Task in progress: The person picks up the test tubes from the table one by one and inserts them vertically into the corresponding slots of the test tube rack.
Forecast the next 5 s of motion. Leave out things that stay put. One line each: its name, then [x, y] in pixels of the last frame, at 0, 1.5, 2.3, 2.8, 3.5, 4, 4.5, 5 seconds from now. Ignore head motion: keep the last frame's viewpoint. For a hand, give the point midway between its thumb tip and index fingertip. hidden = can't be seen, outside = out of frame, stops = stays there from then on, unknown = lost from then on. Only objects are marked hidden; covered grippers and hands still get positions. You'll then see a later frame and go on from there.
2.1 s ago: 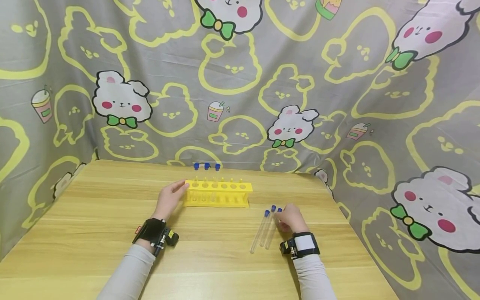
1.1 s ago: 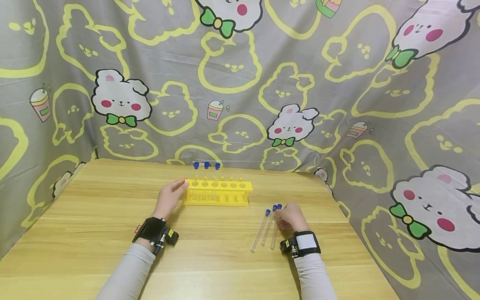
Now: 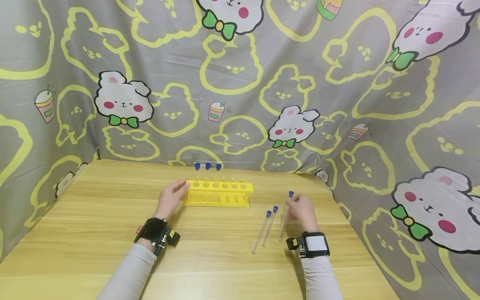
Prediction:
clear test tube with blue cap: [285, 217] [251, 173] [234, 172] [230, 176] [226, 184] stops
right hand: [295, 204] [260, 159] [241, 159] [237, 165] [233, 175] [232, 177] [232, 175] [238, 175]

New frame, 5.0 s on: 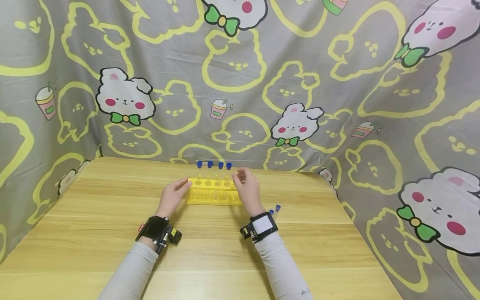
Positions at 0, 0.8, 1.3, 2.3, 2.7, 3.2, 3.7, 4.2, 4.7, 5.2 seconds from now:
clear test tube with blue cap: [276, 214] [276, 214] [276, 214] [276, 214] [276, 230] [278, 231] [284, 226] [287, 214] [287, 198] [273, 182]
right hand: [240, 173] [273, 185] [284, 204] [283, 217] [283, 219] [283, 220] [289, 211] [295, 198] [292, 180] [279, 166]

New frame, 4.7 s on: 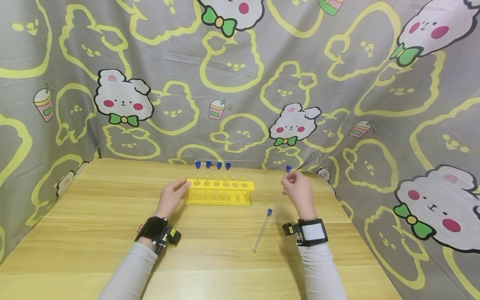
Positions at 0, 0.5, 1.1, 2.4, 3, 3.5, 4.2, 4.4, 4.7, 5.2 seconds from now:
clear test tube with blue cap: [281, 193] [268, 178] [246, 170] [236, 181] stops
right hand: [291, 180] [277, 165] [256, 159] [243, 171] [242, 175] [241, 175] [241, 175] [242, 175] [252, 174] [276, 185]

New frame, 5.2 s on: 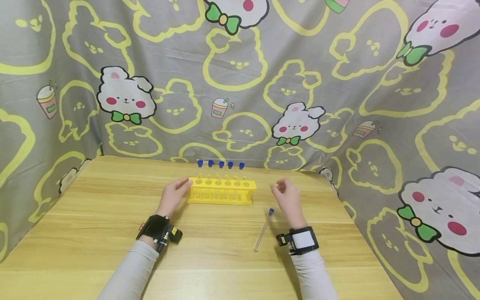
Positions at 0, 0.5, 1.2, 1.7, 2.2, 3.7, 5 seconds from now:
clear test tube with blue cap: [263, 231] [263, 231] [264, 230] [265, 231] [271, 228] [281, 192] [255, 174]
right hand: [279, 185] [276, 212] [273, 219] [272, 219] [275, 214] [287, 173] [264, 158]

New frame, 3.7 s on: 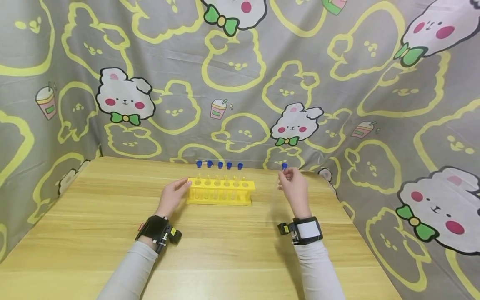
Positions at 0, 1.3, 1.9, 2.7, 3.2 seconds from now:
clear test tube with blue cap: [279, 191] [253, 173] [248, 181] stops
right hand: [286, 173] [263, 158] [257, 169] [253, 173] [254, 173]

